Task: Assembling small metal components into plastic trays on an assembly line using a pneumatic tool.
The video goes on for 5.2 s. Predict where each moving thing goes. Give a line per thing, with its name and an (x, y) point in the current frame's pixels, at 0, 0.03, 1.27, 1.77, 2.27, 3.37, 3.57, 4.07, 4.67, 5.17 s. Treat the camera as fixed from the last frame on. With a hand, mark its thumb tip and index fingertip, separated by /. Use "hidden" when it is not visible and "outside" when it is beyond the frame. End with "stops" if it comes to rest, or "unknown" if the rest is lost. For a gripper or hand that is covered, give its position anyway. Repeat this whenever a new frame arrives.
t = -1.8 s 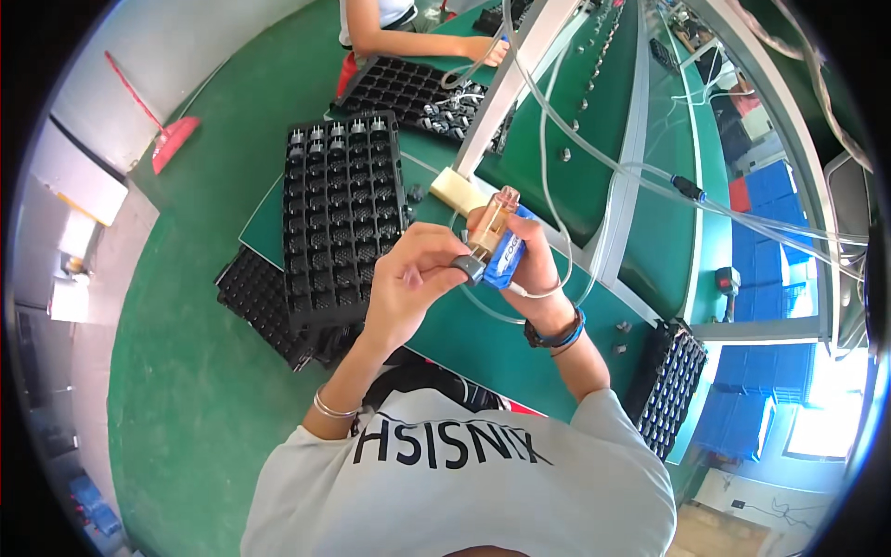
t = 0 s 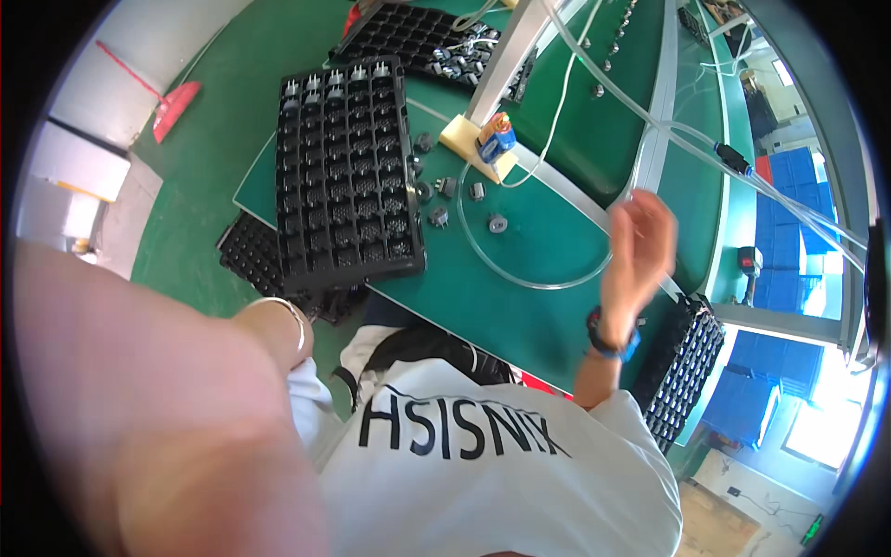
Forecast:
blue and amber pneumatic gripper tool: (496, 139) (496, 139) (496, 139) (596, 128) (627, 130) (591, 220) (577, 228) (644, 147) (641, 147) (654, 119)
small grey plug with metal pins: (336, 93) (336, 93) (336, 93) (332, 91) (337, 81) (482, 252) (484, 259) hidden hidden hidden
small grey plug with metal pins: (313, 97) (313, 97) (313, 97) (313, 97) (313, 97) (313, 97) (313, 97) (316, 97) (319, 87) (399, 223)
right hand: (610, 214)/(628, 196) (638, 230)/(650, 213) (537, 149)/(537, 137) (495, 188)/(511, 124) (489, 141)/(495, 124) (517, 206)/(479, 200) (520, 218)/(481, 204) (491, 145)/(500, 129) (477, 159)/(504, 122) (580, 104)/(592, 101)

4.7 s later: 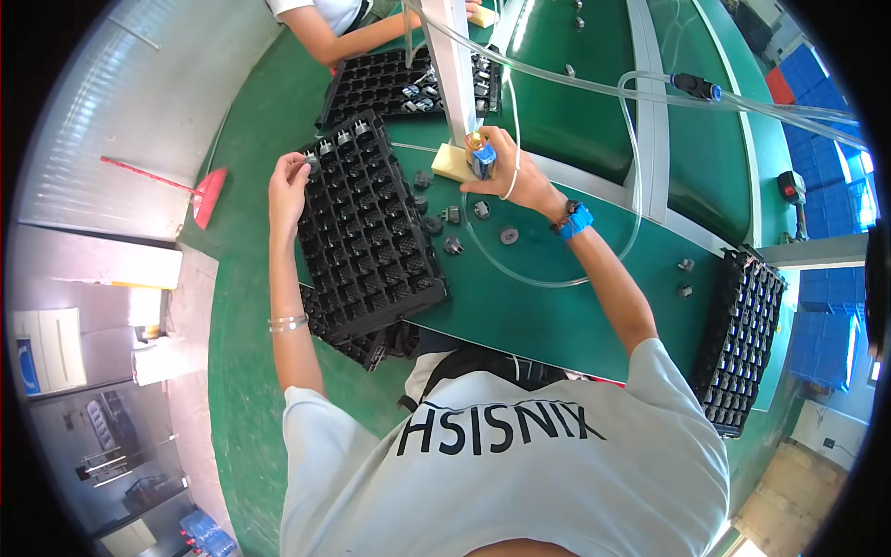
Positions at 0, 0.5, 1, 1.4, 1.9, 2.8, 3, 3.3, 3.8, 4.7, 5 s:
blue and amber pneumatic gripper tool: (482, 155) (567, 92) (519, 157) (494, 222) (503, 157) (514, 130) (571, 94) (575, 85) (490, 209) (490, 152) (481, 154)
small grey plug with metal pins: (312, 164) (391, 270) (452, 242) (471, 258) hidden hidden hidden hidden (571, 92) hidden hidden
small grey plug with metal pins: (298, 181) (298, 181) (298, 181) (298, 181) (298, 181) (285, 185) (298, 219) (375, 239) (468, 251) hidden hidden
left hand: (306, 167)/(305, 160) (379, 277)/(381, 254) (449, 259)/(439, 232) (471, 274)/(464, 249) (351, 187)/(343, 168) (279, 190)/(279, 182) (287, 222)/(290, 207) (367, 250)/(362, 227) (464, 263)/(462, 237) (353, 150)/(350, 134) (362, 138)/(359, 126)
right hand: (468, 180)/(480, 137) (553, 87)/(565, 79) (521, 138)/(508, 138) (490, 206)/(465, 215) (487, 158)/(491, 147) (498, 134)/(504, 123) (558, 92)/(569, 86) (564, 84)/(575, 80) (491, 190)/(462, 199) (478, 156)/(482, 142) (465, 176)/(478, 144)

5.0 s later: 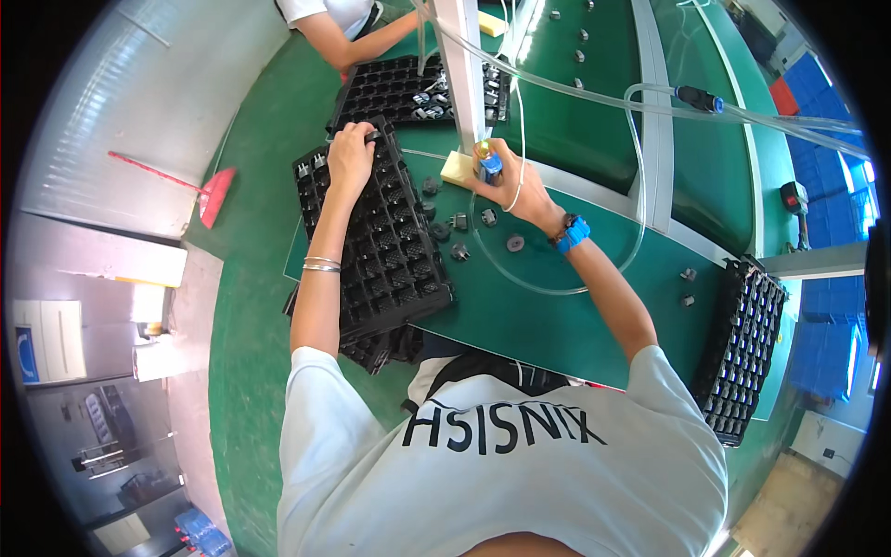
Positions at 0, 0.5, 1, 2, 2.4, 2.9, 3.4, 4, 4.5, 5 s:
blue and amber pneumatic gripper tool: (489, 162) (494, 152) (581, 93) (503, 215) (492, 160) (490, 163) (551, 114) (545, 135) (503, 220) (499, 161)
small grey plug with metal pins: (372, 135) (374, 127) (415, 258) (479, 248) hidden hidden hidden hidden hidden hidden
small grey plug with metal pins: (357, 140) (357, 140) (357, 140) (357, 140) (350, 143) (354, 140) (378, 200) (464, 240) (482, 255) hidden
left hand: (371, 142)/(369, 131) (366, 134)/(362, 127) (410, 262)/(405, 241) (473, 252)/(460, 222) (349, 153)/(347, 140) (352, 144)/(348, 136) (367, 201)/(371, 186) (456, 251)/(449, 226) (485, 268)/(473, 239) (335, 161)/(332, 146)
right hand: (472, 183)/(486, 151) (478, 161)/(490, 141) (570, 93)/(581, 86) (507, 194)/(484, 200) (481, 167)/(489, 150) (476, 193)/(490, 147) (536, 116)/(546, 109) (541, 120)/(534, 121) (503, 203)/(475, 214) (486, 164)/(491, 153)

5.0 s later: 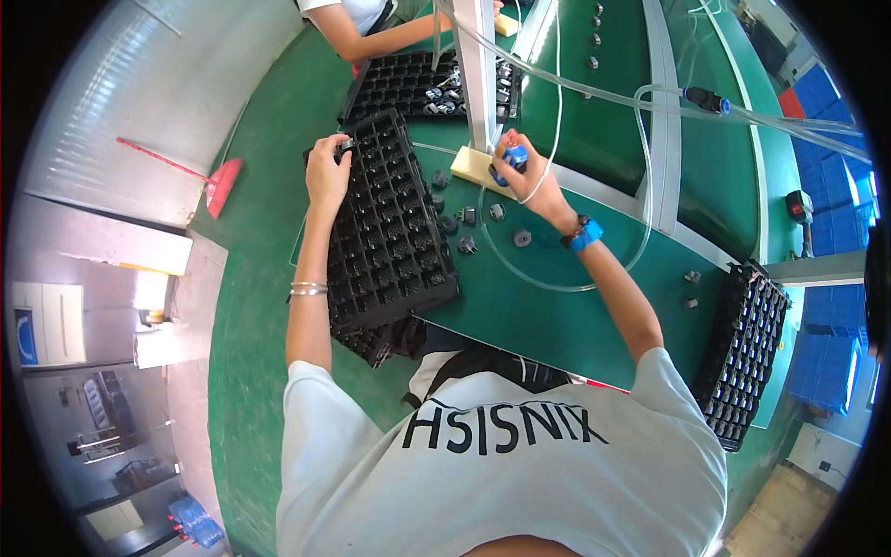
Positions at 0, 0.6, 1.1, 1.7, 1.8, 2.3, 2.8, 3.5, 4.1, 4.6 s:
blue and amber pneumatic gripper tool: (511, 159) (501, 160) (563, 116) (585, 116) (542, 164) (518, 234) (528, 162) (500, 161) (501, 163) (577, 106)
small grey plug with metal pins: (344, 146) (345, 137) (394, 223) (485, 253) (489, 254) (499, 269) hidden hidden hidden hidden
small grey plug with metal pins: (337, 148) (337, 148) (337, 148) (337, 148) (337, 148) (337, 148) (337, 148) (330, 150) (347, 151) (431, 253)
left hand: (348, 152)/(345, 137) (343, 141)/(342, 133) (376, 229)/(382, 212) (473, 274)/(460, 243) (479, 271)/(468, 241) (490, 282)/(486, 256) (385, 188)/(377, 170) (330, 155)/(328, 146) (337, 152)/(340, 143) (413, 256)/(419, 237)
right hand: (498, 161)/(503, 150) (484, 184)/(502, 147) (547, 118)/(556, 112) (573, 109)/(574, 105) (552, 144)/(530, 139) (521, 218)/(488, 228) (514, 162)/(512, 153) (486, 187)/(503, 146) (482, 187)/(503, 146) (559, 107)/(572, 101)

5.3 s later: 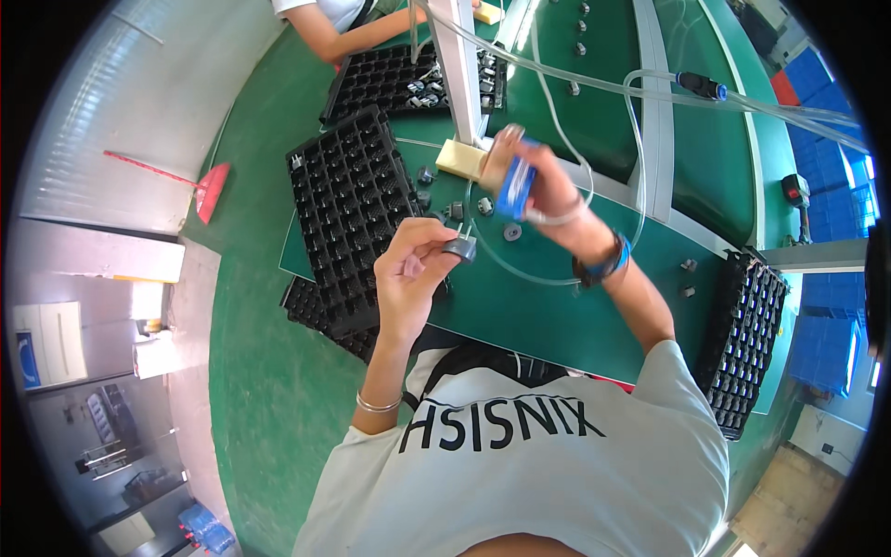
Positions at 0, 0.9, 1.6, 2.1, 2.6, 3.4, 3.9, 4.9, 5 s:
blue and amber pneumatic gripper tool: (511, 175) (502, 142) (486, 152) (484, 149) (583, 79) (501, 220) (504, 154) (490, 151) (488, 150)
black plastic compartment tray: (359, 220) (359, 220) (359, 220) (359, 220) (359, 220) (359, 220) (359, 220) (338, 234) (299, 242)
small grey plug with metal pins: (461, 248) hidden hidden hidden hidden (578, 88) hidden hidden hidden
small grey plug with metal pins: (297, 162) (295, 171) (295, 163) (292, 153) (336, 256) (475, 261) hidden hidden hidden
left hand: (456, 259)/(449, 235) (304, 176)/(303, 162) (294, 167)/(295, 159) (285, 155)/(285, 147) (315, 264)/(321, 241) (473, 273)/(464, 244) (328, 244)/(304, 229) (288, 287)/(279, 280) (268, 302)/(262, 297)
right hand: (526, 151)/(497, 156) (485, 150)/(492, 131) (474, 176)/(487, 141) (468, 168)/(483, 136) (569, 83)/(582, 75) (502, 203)/(471, 208) (493, 152)/(498, 139) (476, 166)/(490, 146) (475, 163)/(489, 144)

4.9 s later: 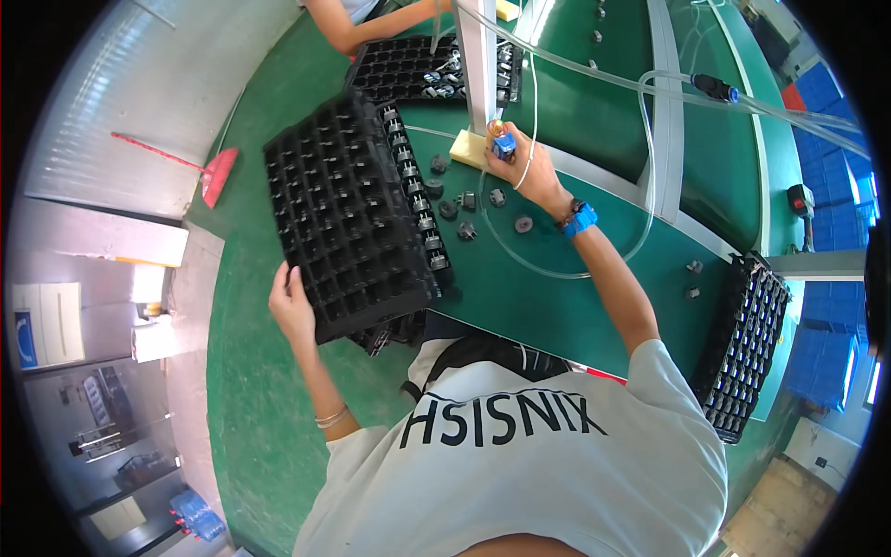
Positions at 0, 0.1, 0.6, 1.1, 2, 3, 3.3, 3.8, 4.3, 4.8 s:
blue and amber pneumatic gripper tool: (501, 142) (500, 141) (507, 137) (506, 140) (503, 138) (517, 182) (500, 226) (520, 145) (502, 145) (508, 132)
black plastic compartment tray: (347, 216) (306, 224) (290, 332) (324, 297) (311, 291) stops
small grey plug with metal pins: hidden hidden (417, 267) (417, 267) (406, 263) (472, 249) (476, 260) hidden hidden hidden
left hand: (292, 269)/(284, 262) (271, 284)/(264, 279) (291, 372)/(285, 376) (355, 324)/(341, 325) (410, 278)/(409, 266) (465, 260)/(457, 239) (471, 270)/(462, 248) (395, 281)/(392, 264) (392, 282)/(391, 272) (369, 270)/(373, 258)
right hand: (487, 156)/(502, 137) (487, 153)/(500, 135) (490, 146)/(497, 127) (487, 149)/(498, 130) (488, 149)/(502, 126) (526, 160)/(499, 167) (499, 212)/(471, 215) (510, 144)/(507, 135) (487, 161)/(501, 126) (488, 140)/(500, 119)

